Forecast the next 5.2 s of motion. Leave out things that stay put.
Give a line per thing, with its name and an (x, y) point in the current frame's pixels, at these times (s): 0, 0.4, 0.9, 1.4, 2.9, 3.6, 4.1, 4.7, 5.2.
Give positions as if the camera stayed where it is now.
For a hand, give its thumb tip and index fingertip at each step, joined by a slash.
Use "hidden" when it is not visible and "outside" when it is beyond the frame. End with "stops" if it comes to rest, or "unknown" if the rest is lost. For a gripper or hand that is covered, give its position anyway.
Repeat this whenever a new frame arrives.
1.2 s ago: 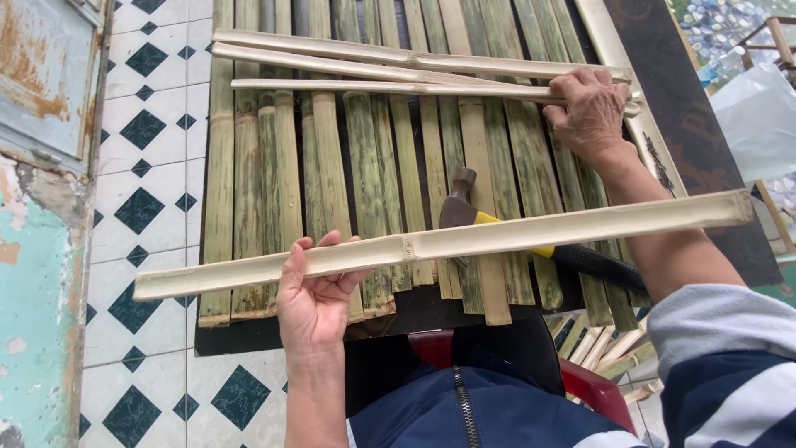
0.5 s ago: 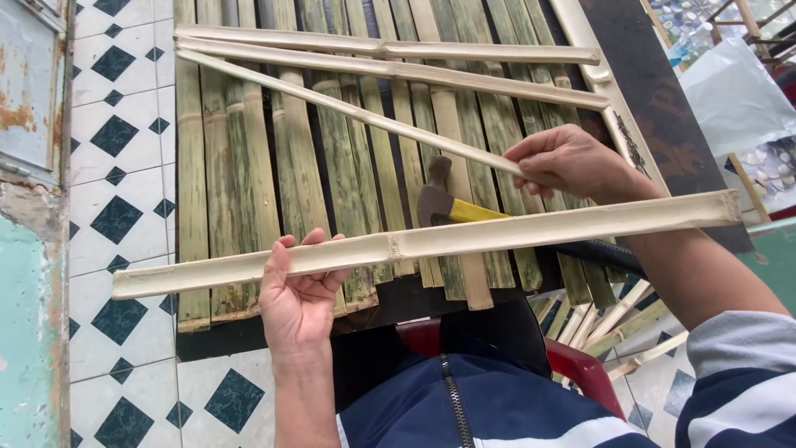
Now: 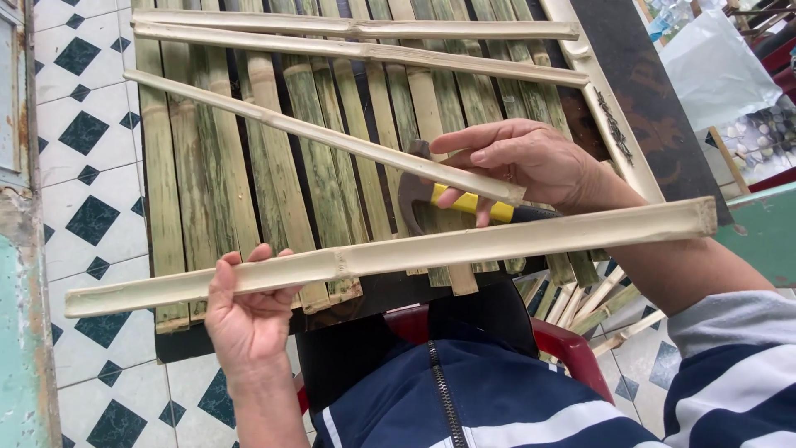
wide pale split bamboo slat: (373, 258) (375, 269) (377, 297) (387, 328) (380, 116) (383, 91) (393, 78) (405, 49) (423, 16)
thin pale bamboo strip: (311, 131) (309, 156) (299, 201) (304, 221) (449, 32) (282, 158) (217, 169) (225, 184) (223, 185)
pale split bamboo slat: (361, 29) (361, 29) (361, 29) (361, 29) (361, 29) (361, 29) (361, 29) (384, 36) outside
pale split bamboo slat: (367, 51) (367, 51) (367, 51) (367, 51) (367, 51) (367, 51) (367, 51) (378, 56) (409, 7)
left hand: (222, 265)/(234, 258) (214, 268)/(226, 262) (265, 243)/(269, 226) (280, 242)/(294, 233) (295, 207)/(272, 171) (318, 197)/(295, 164) (267, 227)/(278, 212) (269, 228)/(278, 219) (269, 229)/(280, 221)
right hand: (477, 166)/(431, 147) (466, 217)/(431, 193) (503, 258)/(494, 270) (506, 309)/(487, 309) (486, 140)/(485, 120) (412, 212)/(386, 204) (420, 103)/(435, 25) (430, 66)/(456, 57) (471, 32)/(479, 25)

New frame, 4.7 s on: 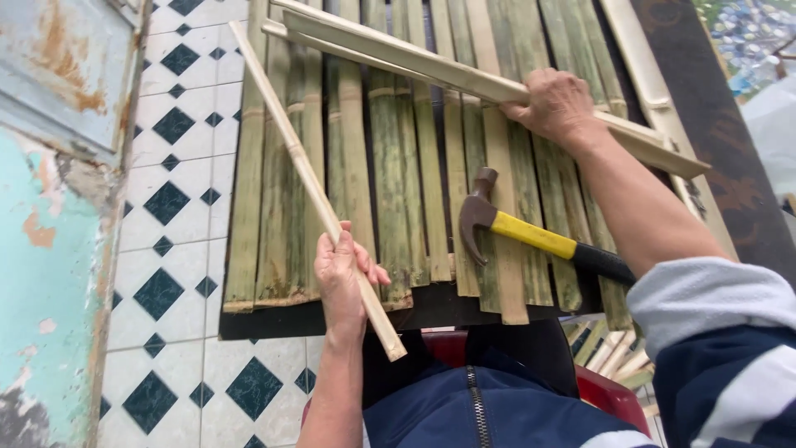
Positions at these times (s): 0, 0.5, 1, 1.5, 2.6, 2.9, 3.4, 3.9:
wide pale split bamboo slat: (485, 85) (505, 56) (561, 66) (563, 76) (597, 125) stops
thin pale bamboo strip: (313, 187) (312, 187) (310, 183) (313, 181) (320, 207) (328, 201) (349, 187) (365, 171)
pale split bamboo slat: (466, 71) (496, 40) (543, 38) (552, 39) (590, 100) stops
pale split bamboo slat: (460, 88) (497, 47) (540, 47) hidden hidden hidden hidden hidden
narrow green bamboo slat: (427, 143) (427, 143) (427, 143) (427, 143) (420, 142) (412, 152) (457, 92) (541, 92)
left hand: (344, 231)/(352, 224) (344, 233)/(354, 227) (344, 232)/(352, 224) (347, 232)/(354, 224) (351, 243)/(355, 235) (383, 251)/(370, 250) (406, 243)/(393, 237) (389, 208)/(394, 217)
right hand: (505, 102)/(531, 96) (549, 75)/(559, 69) (568, 69)/(575, 59) (557, 82)/(584, 73) (410, 152)/(420, 150) (403, 158)/(416, 156) (496, 150)/(483, 140) (549, 114)/(556, 103)

